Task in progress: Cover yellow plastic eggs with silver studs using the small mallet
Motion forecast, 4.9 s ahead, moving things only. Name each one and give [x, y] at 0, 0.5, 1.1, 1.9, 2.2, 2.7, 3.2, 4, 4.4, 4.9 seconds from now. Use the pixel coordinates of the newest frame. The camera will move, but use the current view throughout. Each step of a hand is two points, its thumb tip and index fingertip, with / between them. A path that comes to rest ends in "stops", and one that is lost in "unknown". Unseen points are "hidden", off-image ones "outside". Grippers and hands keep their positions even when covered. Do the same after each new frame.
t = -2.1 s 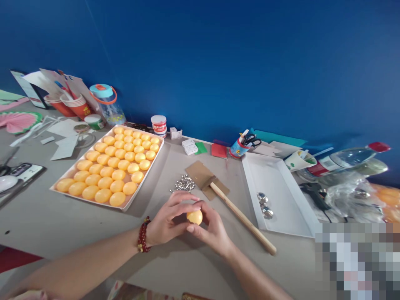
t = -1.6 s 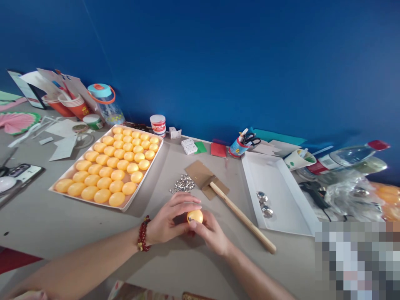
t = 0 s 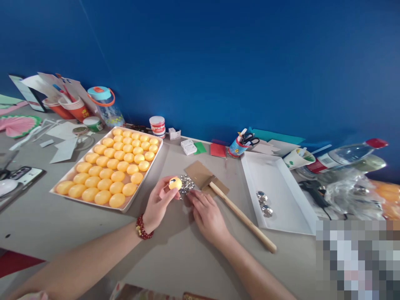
yellow plastic egg with studs: [176, 184] [179, 190] [185, 199] [189, 204] stops
left hand: [176, 188]/[177, 179] [181, 193]/[182, 185] [186, 205]/[188, 191] [186, 209]/[193, 197] [188, 210]/[193, 197] [190, 211]/[193, 199] stops
right hand: [197, 207]/[187, 196] [199, 204]/[191, 202] [199, 202]/[195, 203] [200, 211]/[200, 211] stops

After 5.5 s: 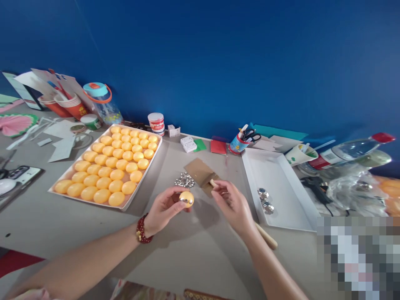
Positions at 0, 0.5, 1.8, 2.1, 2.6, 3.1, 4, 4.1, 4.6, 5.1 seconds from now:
yellow plastic egg with studs: [186, 199] [183, 191] stops
small wooden-handled mallet: [239, 210] [234, 203] [226, 211] stops
left hand: [186, 203]/[188, 193] [185, 195]/[185, 185] stops
right hand: [214, 195]/[212, 187] [222, 189]/[218, 190] [214, 202]/[208, 196] stops

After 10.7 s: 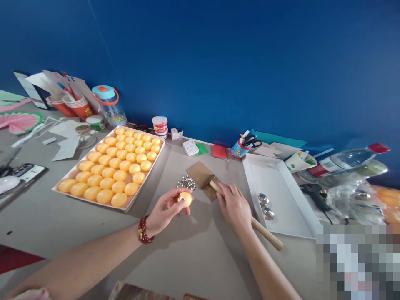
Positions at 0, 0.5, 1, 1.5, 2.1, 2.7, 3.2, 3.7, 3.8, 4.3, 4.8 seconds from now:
yellow plastic egg with studs: [185, 199] [194, 212] [193, 216] [195, 221] [197, 212] [199, 216] [205, 204] [210, 209] [213, 205] [200, 199] [204, 202]
small red and white plastic tub: [160, 123] [160, 123] [160, 123] [160, 123] [160, 123] [160, 123] [160, 123] [160, 123] [160, 123] [159, 123] [180, 134]
left hand: [186, 200]/[191, 193] [193, 223]/[200, 206] [194, 225]/[204, 211] [194, 225]/[206, 215] [195, 216]/[201, 202] [200, 219]/[204, 201] [211, 204]/[214, 192] [212, 213]/[221, 197] [209, 207]/[218, 187] [166, 129]/[155, 117] [181, 144]/[180, 124]
right hand: [221, 192]/[219, 183] [202, 215]/[195, 202] [197, 219]/[187, 214] [200, 222]/[187, 220] [201, 209]/[189, 208] [201, 208]/[193, 205] [206, 194]/[197, 193] [211, 199]/[204, 200] [213, 195]/[203, 196] [199, 203]/[196, 190] [203, 163]/[204, 148]

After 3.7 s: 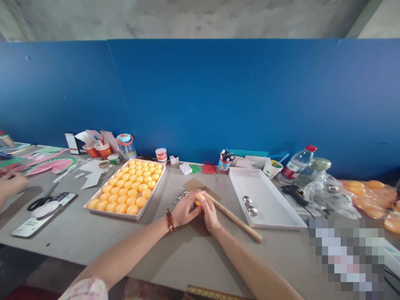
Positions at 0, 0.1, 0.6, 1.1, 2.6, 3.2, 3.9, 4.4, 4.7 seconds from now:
small red and white plastic tub: [161, 153] [161, 153] [161, 153] [175, 158] [183, 189] [171, 167] [161, 152] stops
left hand: [202, 209]/[207, 194] [200, 204]/[203, 188] [166, 156]/[157, 149] [176, 164]/[175, 150] [185, 191]/[184, 166] [173, 168]/[172, 155] [172, 160]/[169, 152] [193, 202]/[195, 198] [190, 202]/[193, 201]
right hand: [200, 196]/[197, 202] [201, 194]/[196, 200] [195, 209]/[192, 199] [191, 171]/[191, 163] [185, 179]/[188, 192] [181, 162]/[180, 168] [200, 210]/[198, 197] [194, 209]/[190, 195] [193, 207]/[190, 197]

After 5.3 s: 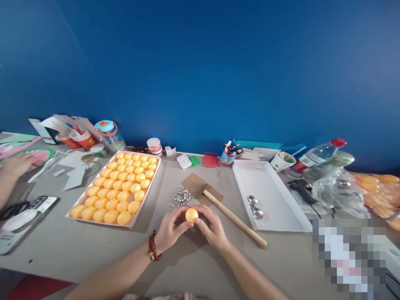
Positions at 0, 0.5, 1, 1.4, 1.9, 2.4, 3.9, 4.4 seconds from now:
yellow plastic egg with studs: [192, 215] [192, 215] [193, 214] [193, 215] [191, 219] [190, 221] stops
left hand: [192, 222]/[193, 212] [194, 222]/[194, 212] [193, 220]/[195, 206] [192, 220]/[192, 211] [190, 220]/[188, 222] [192, 224]/[192, 219] [191, 222]/[198, 218] [193, 224]/[198, 219]
right hand: [196, 219]/[191, 208] [196, 218]/[192, 207] [200, 213]/[195, 206] [198, 217]/[193, 211] [192, 230]/[190, 213] [188, 231]/[188, 212] stops

